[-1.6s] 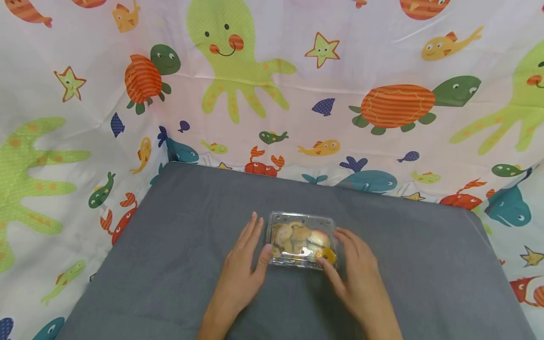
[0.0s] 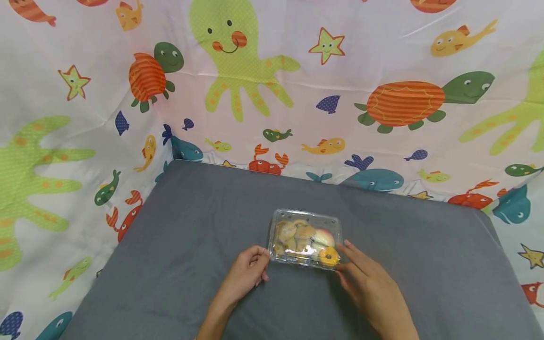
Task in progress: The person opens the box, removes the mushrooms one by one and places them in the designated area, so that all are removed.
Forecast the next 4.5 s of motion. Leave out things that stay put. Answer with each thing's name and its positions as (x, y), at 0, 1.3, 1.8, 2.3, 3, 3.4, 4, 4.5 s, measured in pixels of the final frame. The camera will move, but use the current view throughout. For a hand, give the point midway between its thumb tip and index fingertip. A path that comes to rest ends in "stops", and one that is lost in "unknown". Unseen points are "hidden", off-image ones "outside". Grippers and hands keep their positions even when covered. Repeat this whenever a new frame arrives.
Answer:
right hand: (339, 272) (341, 265) (338, 265) (338, 262) (345, 249) (352, 228) (353, 214) (353, 205)

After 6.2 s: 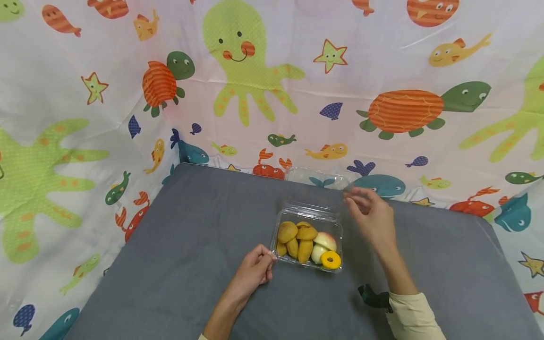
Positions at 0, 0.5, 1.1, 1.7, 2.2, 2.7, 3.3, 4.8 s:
left hand: (277, 257) (277, 257) (277, 257) (277, 257) (277, 257) (274, 245) (278, 248) (277, 249)
right hand: (350, 195) (345, 200) (343, 204) (341, 209) (341, 209) (344, 208) (338, 208) (307, 236)

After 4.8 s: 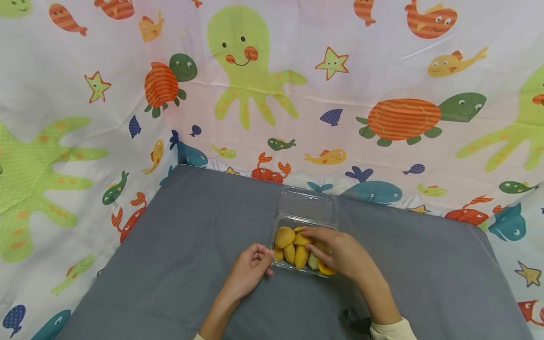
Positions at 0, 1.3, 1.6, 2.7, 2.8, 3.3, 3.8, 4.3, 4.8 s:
yellow-brown toy mushroom: (302, 247) (319, 235) (333, 229) (354, 232) (354, 232) (352, 234) stops
right hand: (305, 240) (326, 224) (341, 217) (362, 219) (361, 220) (358, 221) (356, 222) (356, 225) (358, 228)

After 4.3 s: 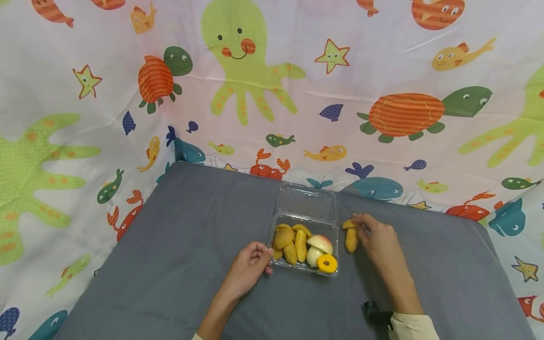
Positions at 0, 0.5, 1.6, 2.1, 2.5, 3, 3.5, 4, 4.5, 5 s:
right hand: (356, 223) (358, 225) (362, 218) (352, 208) (339, 211) (310, 222) (295, 231) (289, 237) (286, 238) (285, 238)

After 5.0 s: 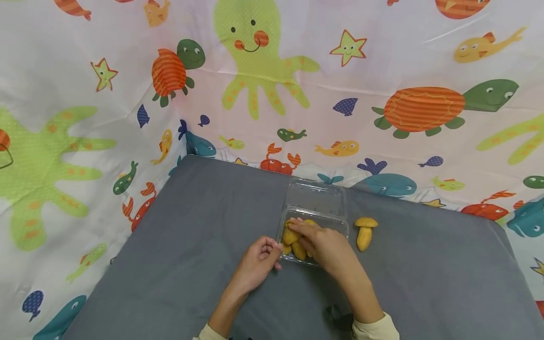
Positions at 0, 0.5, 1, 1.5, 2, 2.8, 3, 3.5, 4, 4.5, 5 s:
yellow-brown toy mushroom: (294, 240) (294, 240) (297, 241) (304, 241) (302, 236) (312, 231) (317, 230) (332, 229) (347, 230) (369, 228) (388, 232)
right hand: (295, 234) (295, 233) (299, 231) (308, 226) (307, 224) (318, 221) (324, 221) (338, 218) (353, 217) (376, 215) (395, 218)

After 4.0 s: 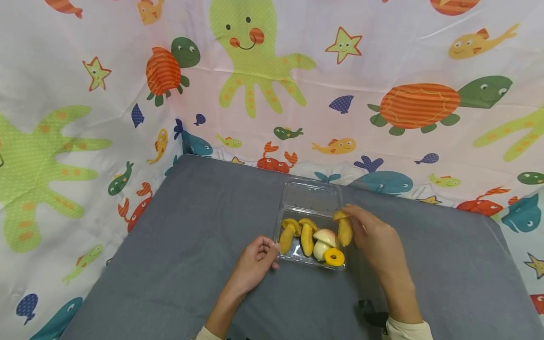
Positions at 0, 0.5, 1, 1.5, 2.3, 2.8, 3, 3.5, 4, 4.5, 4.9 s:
yellow-brown toy mushroom: (344, 228) (366, 226) (385, 230) (392, 234) (390, 235) (388, 236) (388, 235) (393, 238) stops
right hand: (350, 214) (373, 212) (392, 215) (399, 221) (396, 221) (394, 223) (394, 223) (396, 226) (398, 227) (381, 224) (355, 240)

